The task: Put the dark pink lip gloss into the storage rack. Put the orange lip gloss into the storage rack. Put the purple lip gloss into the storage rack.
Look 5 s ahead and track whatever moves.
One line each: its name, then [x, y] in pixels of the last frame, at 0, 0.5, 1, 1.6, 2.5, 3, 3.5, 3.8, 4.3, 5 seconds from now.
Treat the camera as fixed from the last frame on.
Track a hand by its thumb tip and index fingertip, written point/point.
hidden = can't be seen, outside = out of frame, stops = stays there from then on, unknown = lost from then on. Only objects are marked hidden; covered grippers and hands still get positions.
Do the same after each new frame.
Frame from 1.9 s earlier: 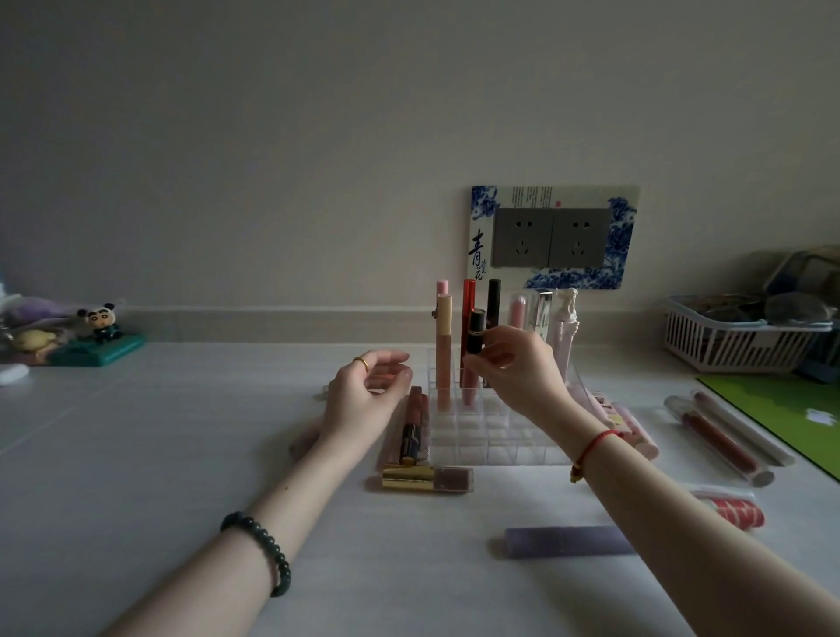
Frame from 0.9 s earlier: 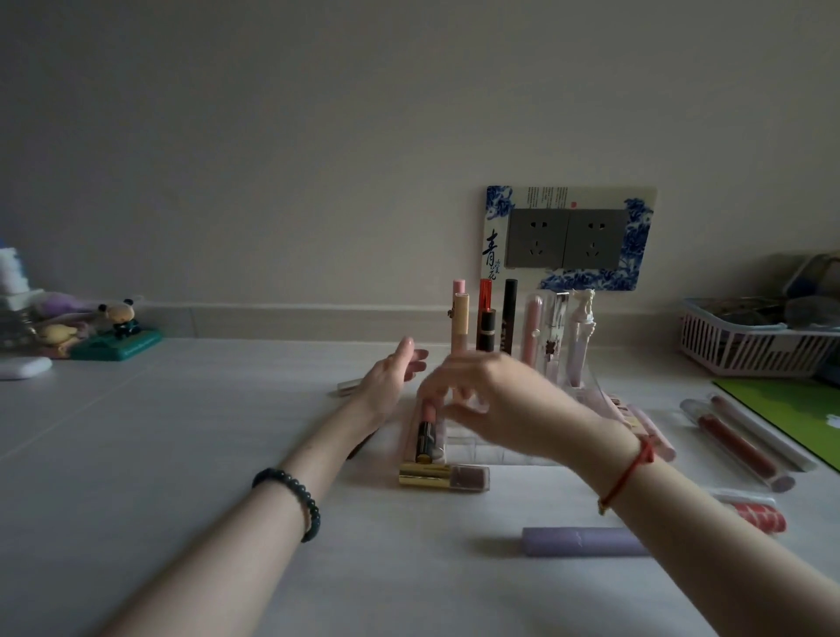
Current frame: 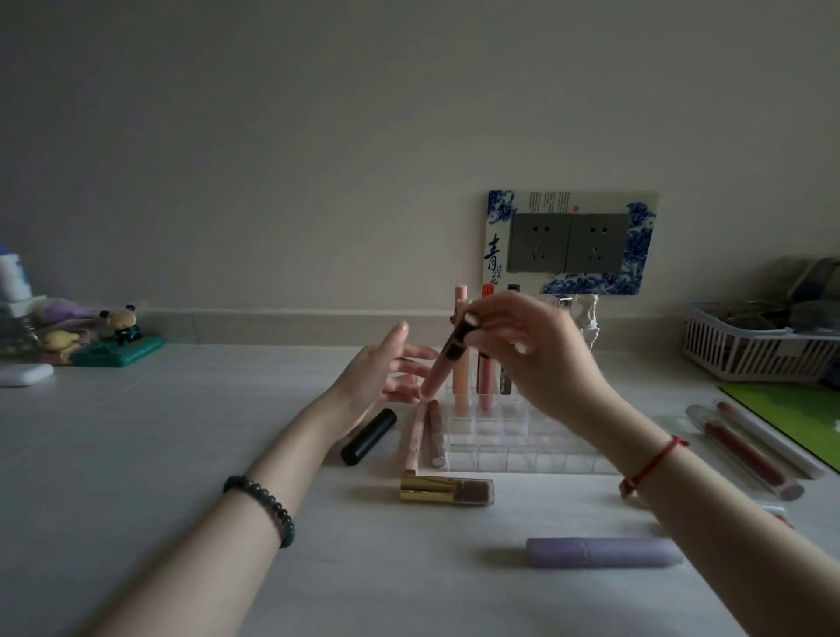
dark pink lip gloss with black cap: [449, 355] [502, 341] [526, 343] [516, 363] [518, 354] stops
orange lip gloss with silver cap: [356, 392] [356, 392] [356, 392] [356, 392] [356, 392] [375, 385] [368, 358] [454, 362] [547, 330] [546, 361]
left hand: [408, 319]/[440, 361] [497, 386]/[494, 372] [429, 356]/[431, 354] [407, 357]/[412, 358] [355, 347]/[357, 347] [356, 395]/[356, 380] [367, 315]/[355, 293] [447, 313]/[445, 295] [449, 323]/[447, 309] [414, 376]/[414, 361]
right hand: [468, 337]/[461, 314] [500, 328]/[498, 293] [524, 334]/[524, 303] [513, 352]/[513, 324] [521, 337]/[531, 310] [433, 388]/[421, 362] [446, 376]/[440, 348] [452, 366]/[453, 331] [528, 330]/[531, 313] [534, 361]/[536, 347]

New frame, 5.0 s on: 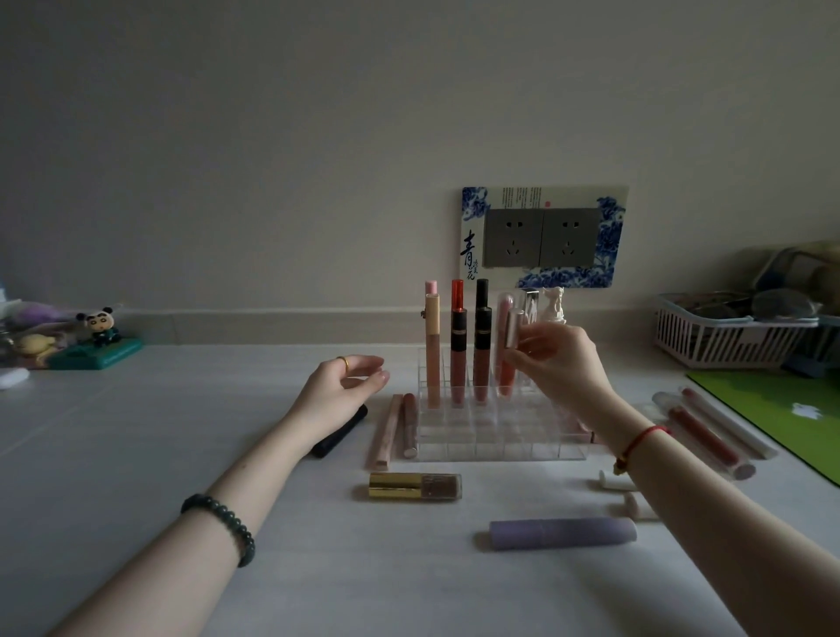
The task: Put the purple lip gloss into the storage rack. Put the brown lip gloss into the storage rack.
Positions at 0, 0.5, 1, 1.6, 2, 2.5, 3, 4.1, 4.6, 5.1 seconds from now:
purple lip gloss tube: [563, 533] [563, 533] [563, 533] [549, 527] [557, 418] [545, 328] [534, 356] [548, 346] stops
brown lip gloss with clear cap: [703, 435] [703, 435] [703, 435] [703, 435] [703, 435] [703, 435] [703, 435] [703, 435] [702, 432] [698, 381]
left hand: [387, 370]/[388, 356] [383, 366]/[384, 353] [495, 400]/[500, 388] [530, 558]/[527, 538] [548, 436]/[535, 394] [544, 370]/[547, 334] [543, 389]/[534, 348] [607, 392]/[599, 354] [685, 374]/[670, 398] [678, 346]/[720, 360]
right hand: [503, 353]/[505, 339] [502, 367]/[501, 345] [539, 379]/[535, 350] [548, 542]/[526, 505] [560, 421]/[551, 421] [541, 332]/[544, 309] [528, 357]/[530, 342] [691, 337]/[692, 312] [692, 413]/[698, 408] [689, 395]/[685, 358]

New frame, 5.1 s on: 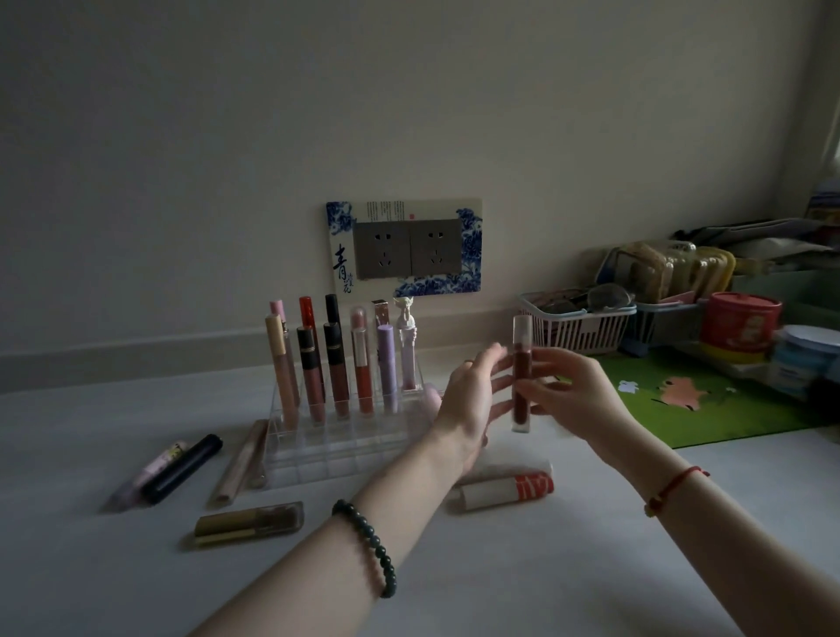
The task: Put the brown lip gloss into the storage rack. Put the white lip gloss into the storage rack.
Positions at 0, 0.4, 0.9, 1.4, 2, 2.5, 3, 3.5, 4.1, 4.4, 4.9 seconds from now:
brown lip gloss with clear cap: [522, 373] [439, 329] [411, 349] [405, 356] stops
slim white lip gloss with pink tip: [553, 404] [553, 404] [553, 404] [553, 404] [553, 404] [553, 404] [568, 393] [500, 360] [257, 351] [250, 376] [261, 398]
left hand: [496, 344]/[528, 353] [416, 326]/[451, 351] [408, 379]/[419, 353] [411, 383]/[427, 370] [415, 384]/[423, 359] [516, 390]/[512, 364] [536, 394]/[527, 364] [491, 386]/[491, 354] [294, 362]/[288, 350] [286, 384]/[280, 377] [290, 399]/[289, 391]
right hand: [516, 387]/[514, 353] [437, 337]/[438, 313] [410, 360]/[410, 341] [407, 365]/[406, 347] [476, 350]/[479, 324] [572, 402]/[577, 379] [584, 398]/[573, 390] [511, 354]/[514, 314] [277, 333]/[285, 301] [267, 357]/[276, 332] [272, 381]/[282, 354]

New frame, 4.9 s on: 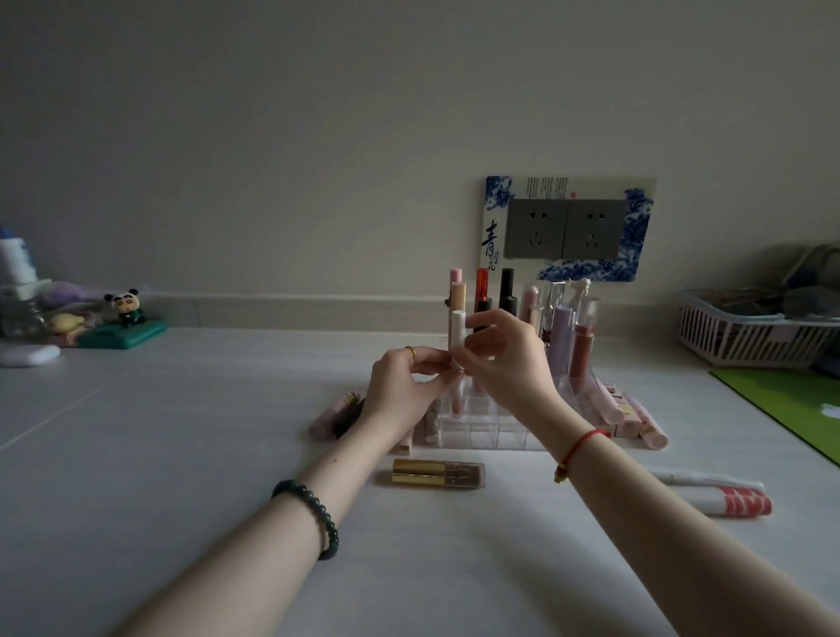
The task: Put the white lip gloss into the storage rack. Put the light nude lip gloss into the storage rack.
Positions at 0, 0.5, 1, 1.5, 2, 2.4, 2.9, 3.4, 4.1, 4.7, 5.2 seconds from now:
light nude square lip gloss: [406, 441] [406, 441] [406, 441] [405, 429] [394, 378] [453, 329] [491, 322] [485, 365] [484, 366] [490, 348] [490, 348]
slim white lip gloss with small red patterns: [709, 479] [709, 479] [709, 479] [709, 479] [709, 479] [709, 479] [709, 479] [709, 479] [709, 479] [709, 479] [689, 479]
left hand: [465, 367]/[463, 359] [462, 366]/[460, 355] [412, 329]/[420, 329] [406, 389]/[425, 372] [401, 363]/[410, 377] [463, 340]/[467, 330] [436, 311]/[441, 300] [401, 321]/[410, 316] [397, 321]/[407, 318] [617, 394]/[624, 381] [650, 466]/[666, 446]
right hand: [452, 347]/[460, 323] [452, 352]/[464, 326] [456, 316]/[461, 290] [417, 426]/[378, 428] [403, 366]/[386, 354] [463, 289]/[459, 266] [487, 305]/[488, 276] [485, 352]/[485, 325] [486, 355]/[488, 326] [660, 404]/[650, 375] [692, 463]/[673, 446]

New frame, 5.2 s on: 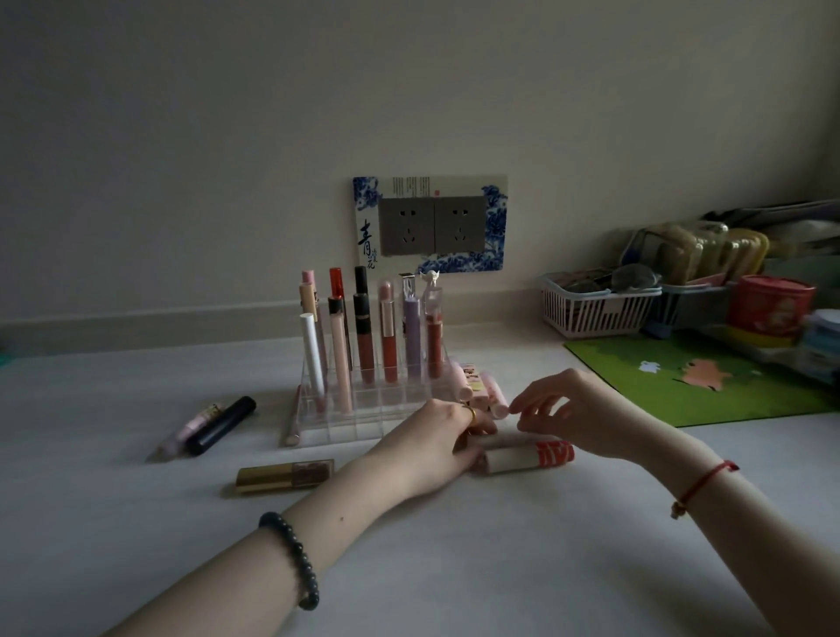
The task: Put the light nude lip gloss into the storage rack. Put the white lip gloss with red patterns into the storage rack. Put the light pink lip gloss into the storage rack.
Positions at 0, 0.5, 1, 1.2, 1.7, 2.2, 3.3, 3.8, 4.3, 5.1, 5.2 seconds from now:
slim white lip gloss with small red patterns: [514, 440] [493, 406] [383, 329] [351, 332] [346, 365] [349, 367] [353, 351] stops
light pink translucent lip gloss: [295, 416] [295, 416] hidden hidden hidden hidden [281, 419] [276, 431] [281, 363] [388, 327] [391, 336]
left hand: [484, 435]/[500, 415] [491, 402]/[499, 378] [378, 336]/[393, 317] [351, 348]/[367, 324] [349, 379]/[361, 350] [350, 383]/[362, 357] [264, 379]/[290, 360] [273, 387]/[303, 375] [283, 385]/[287, 373] [388, 353]/[400, 325] [392, 364]/[403, 332]
right hand: [518, 426]/[504, 414] [498, 419]/[486, 401] [396, 334]/[395, 317] [366, 331]/[366, 319] [356, 362]/[352, 350] [358, 368]/[355, 350] [264, 433]/[245, 416] [257, 421]/[242, 415] [276, 355]/[255, 342] [389, 326]/[388, 302] [388, 333]/[389, 310]

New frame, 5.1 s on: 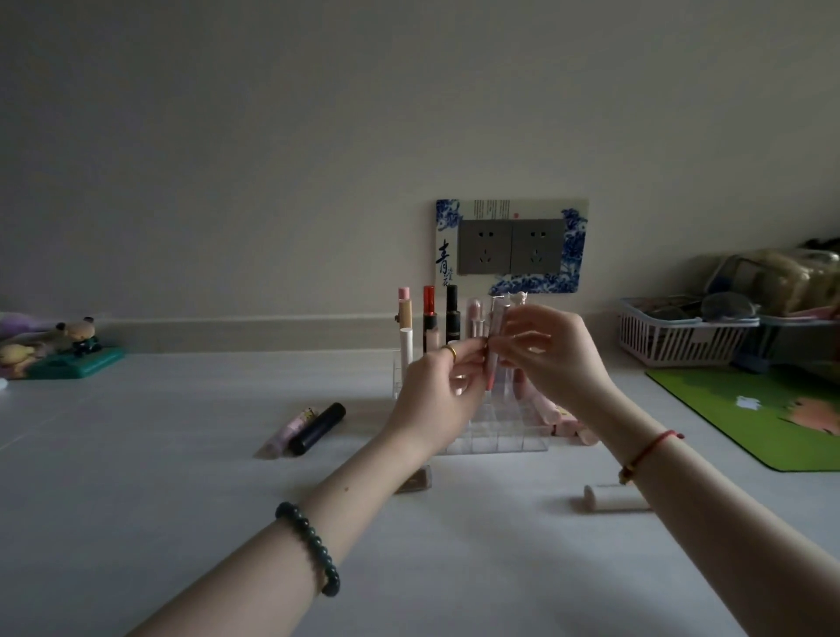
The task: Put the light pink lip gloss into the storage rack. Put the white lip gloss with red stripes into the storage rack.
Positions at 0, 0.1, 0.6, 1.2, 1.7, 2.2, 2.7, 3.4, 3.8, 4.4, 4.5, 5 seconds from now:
light pink translucent lip gloss: [493, 345] [491, 354] [479, 373] stops
thick white lip gloss with red stripes: [617, 498] [617, 498] [617, 498] [617, 498] [617, 498] [657, 501] [646, 494] [475, 390] [402, 394] [404, 415] stops
left hand: [490, 370]/[506, 345] [490, 382]/[501, 351] [486, 411]/[493, 370] [480, 407]/[478, 371] [523, 411]/[520, 372] [622, 508]/[624, 470] [603, 484]/[607, 459] [486, 374]/[472, 348] [415, 386]/[407, 367] [408, 404]/[405, 388] [407, 403]/[404, 389] [398, 397]/[395, 380]
right hand: [489, 344]/[489, 321] [485, 351]/[486, 329] [476, 378]/[476, 356] [477, 387]/[475, 358] [553, 365]/[546, 335] [627, 489]/[607, 464] [627, 509]/[599, 474] [460, 391]/[459, 379] [395, 392]/[401, 381] [400, 413]/[399, 395] [401, 415]/[400, 396] [430, 392]/[431, 361]

